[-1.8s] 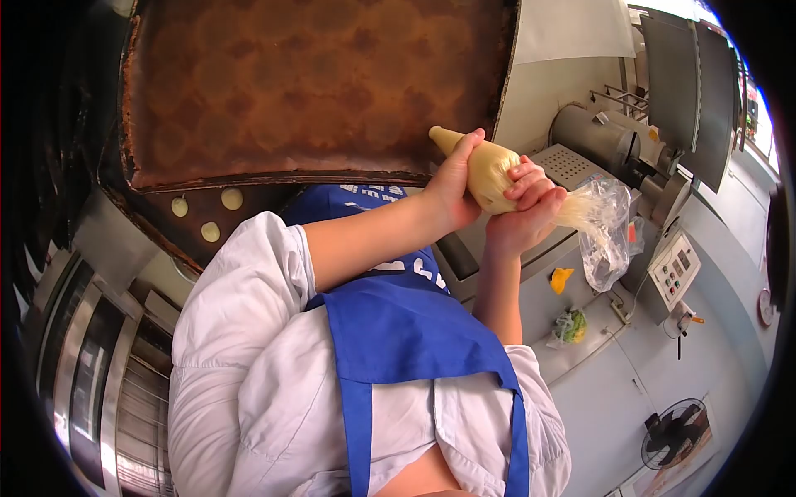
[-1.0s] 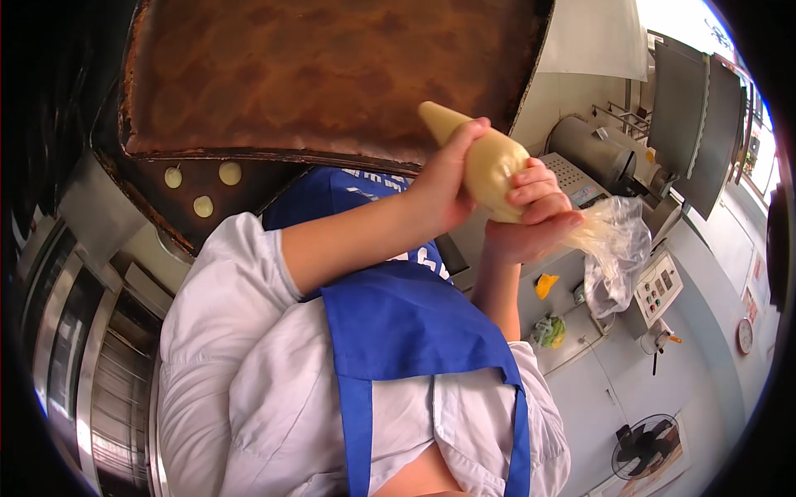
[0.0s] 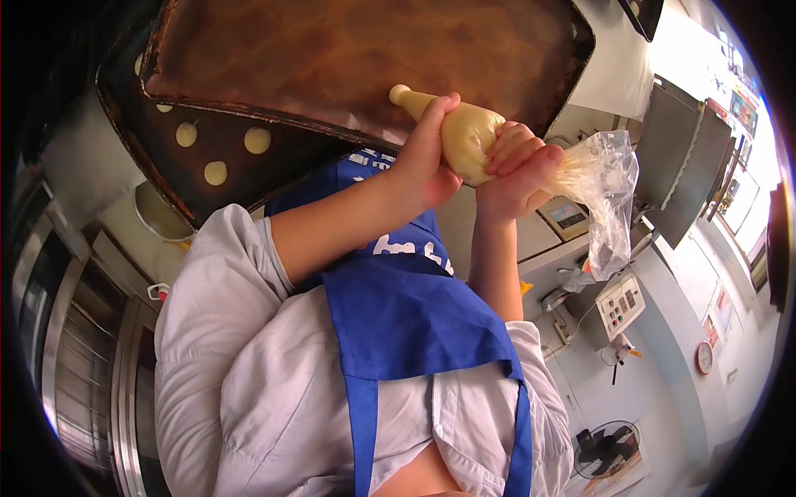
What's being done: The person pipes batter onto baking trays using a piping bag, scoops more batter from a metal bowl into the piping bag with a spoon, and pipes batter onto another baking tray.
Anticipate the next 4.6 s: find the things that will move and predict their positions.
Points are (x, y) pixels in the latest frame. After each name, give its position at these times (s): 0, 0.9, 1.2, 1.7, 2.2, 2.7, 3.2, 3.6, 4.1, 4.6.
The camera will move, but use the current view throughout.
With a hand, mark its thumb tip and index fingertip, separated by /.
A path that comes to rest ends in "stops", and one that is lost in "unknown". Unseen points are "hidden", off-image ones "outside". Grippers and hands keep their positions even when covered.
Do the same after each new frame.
clear plastic piping bag of batter: (483, 147) (441, 107) (424, 84) (365, 54) (265, 25) (216, 6) (592, 156) (581, 168) (569, 151) (590, 111)
left hand: (450, 92)/(482, 110) (397, 60)/(439, 67) (359, 18)/(419, 20) (317, 12)/(385, 9) outside outside (577, 82)/(583, 93) (570, 123)/(570, 135) (551, 109)/(562, 128) (572, 69)/(579, 85)
right hand: (560, 147)/(512, 171) (515, 74)/(468, 118) (534, 101)/(435, 56) outside/(393, 60) outside/(307, 11) unknown

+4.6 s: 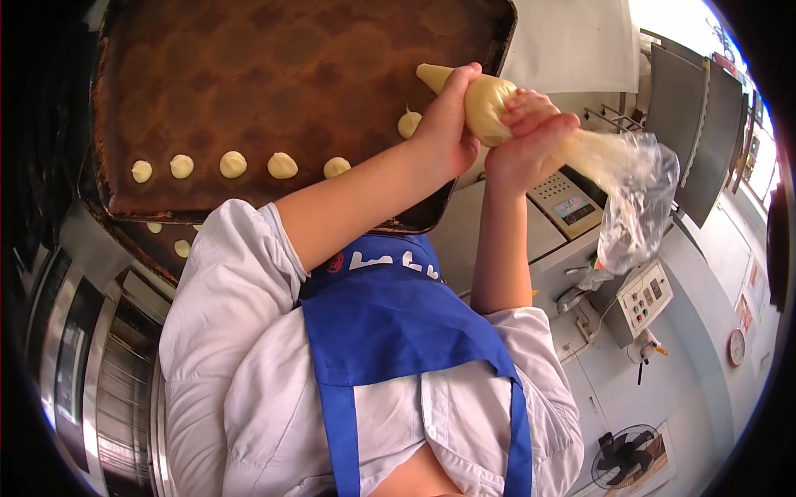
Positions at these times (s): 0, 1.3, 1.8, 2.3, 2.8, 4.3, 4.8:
clear plastic piping bag of batter: (498, 114) (548, 206) (550, 210) (554, 214) (551, 185) (530, 36) outside
left hand: (469, 62)/(492, 78) (428, 43)/outside (437, 102)/(442, 59) outside (515, 92)/(516, 47) outside/(532, 15) outside
right hand: (579, 121)/(528, 129) (564, 190)/(558, 165) (564, 192)/(558, 168) (570, 200)/(567, 176) (572, 177)/(563, 147) (604, 30)/(557, 37) outside

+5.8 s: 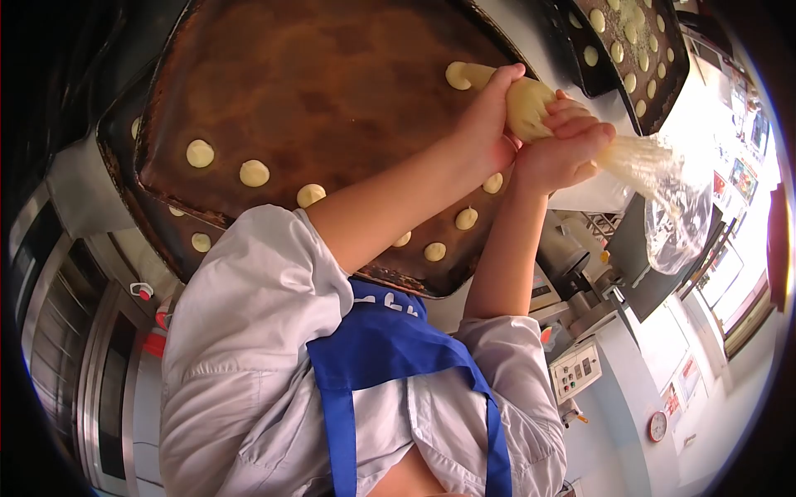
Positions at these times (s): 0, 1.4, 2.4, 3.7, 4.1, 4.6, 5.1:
clear plastic piping bag of batter: (535, 112) outside outside (209, 87) (369, 213) (477, 247) (481, 243)
left hand: (514, 62)/(543, 85) outside outside (197, 63)/(233, 45) (318, 137)/(373, 123) (473, 203)/(483, 216) (482, 208)/(494, 219)
right hand: (607, 125)/(568, 132) outside outside (167, 36)/(195, 88) (405, 282)/(356, 141) (527, 261)/(487, 262) (534, 258)/(493, 258)

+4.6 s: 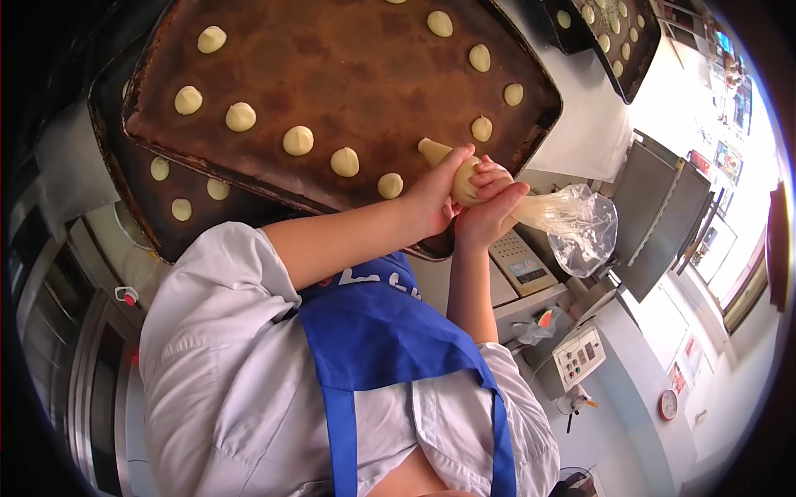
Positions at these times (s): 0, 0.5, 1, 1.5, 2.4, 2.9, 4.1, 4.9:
clear plastic piping bag of batter: (475, 184) (479, 176) (433, 145) (381, 102) (295, 53) (307, 82) (567, 299) (567, 180)
left hand: (465, 141)/(477, 158) (475, 142)/(489, 156) (416, 107)/(437, 117) (366, 61)/(396, 68) (282, 25)/(315, 26) (276, 47)/(300, 43) unknown
right hand: (530, 186)/(487, 195) (538, 179)/(494, 187) (487, 119)/(450, 152) (448, 63)/(407, 107) outside/(297, 40) (363, 39)/(310, 42) (589, 293)/(597, 275) (493, 183)/(512, 156)

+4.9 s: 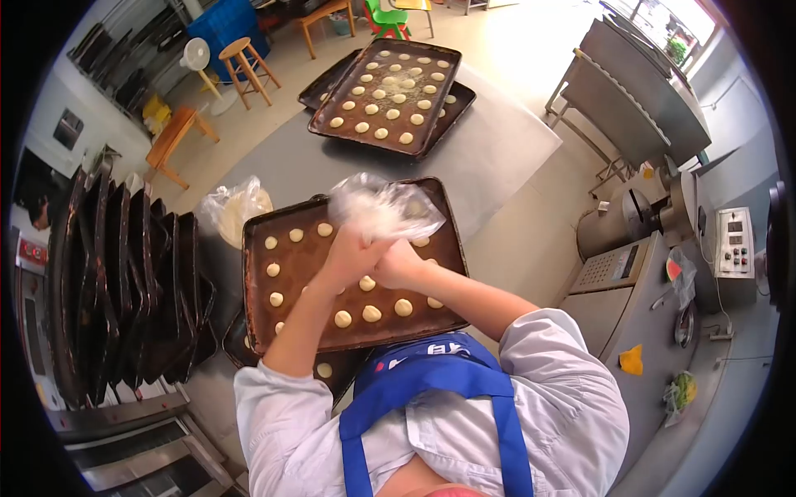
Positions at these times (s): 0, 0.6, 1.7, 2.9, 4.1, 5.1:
clear plastic piping bag of batter: (383, 221) (436, 252) (409, 221) (319, 240) (282, 247) (467, 246)
left hand: (389, 238)/(386, 222) (496, 268)/(499, 262) (444, 228)/(447, 221) (345, 233)/(346, 226) (299, 269)/(282, 250) (323, 278)/(311, 262)
right hand: (364, 256)/(358, 242) (432, 233)/(412, 231) (405, 213)/(406, 221) (332, 231)/(316, 226) (271, 230)/(275, 239) (492, 240)/(454, 217)

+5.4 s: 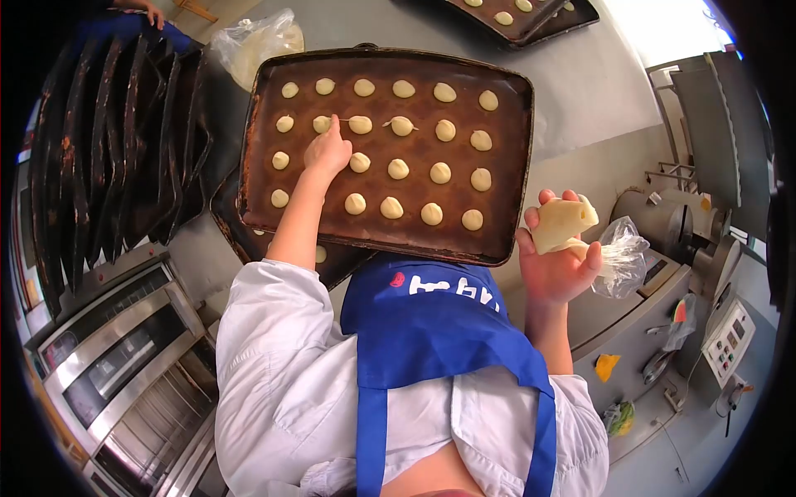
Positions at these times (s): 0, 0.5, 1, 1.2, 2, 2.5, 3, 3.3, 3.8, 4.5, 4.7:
clear plastic piping bag of batter: (568, 230) (556, 227) (550, 228) (549, 230) (553, 234) (573, 233) (587, 172) (548, 216) (382, 338) (235, 335) (197, 355)
left hand: (342, 140)/(331, 113) (350, 140)/(338, 114) (360, 142)/(352, 113) (384, 149)/(380, 121) (404, 145)/(390, 119) (410, 160)/(414, 133) (359, 261)/(355, 232) (291, 312)/(278, 283) (95, 373)/(82, 361) (42, 298)/(45, 288) (45, 292)/(49, 281)
right hand: (605, 245)/(568, 187) (596, 237)/(556, 182) (591, 237)/(550, 184) (588, 239)/(549, 185) (594, 242)/(555, 192) (611, 241)/(574, 190) (622, 176)/(576, 130) (588, 216)/(534, 166) (409, 351)/(358, 307) (235, 349)/(202, 298) (193, 373)/(172, 326)

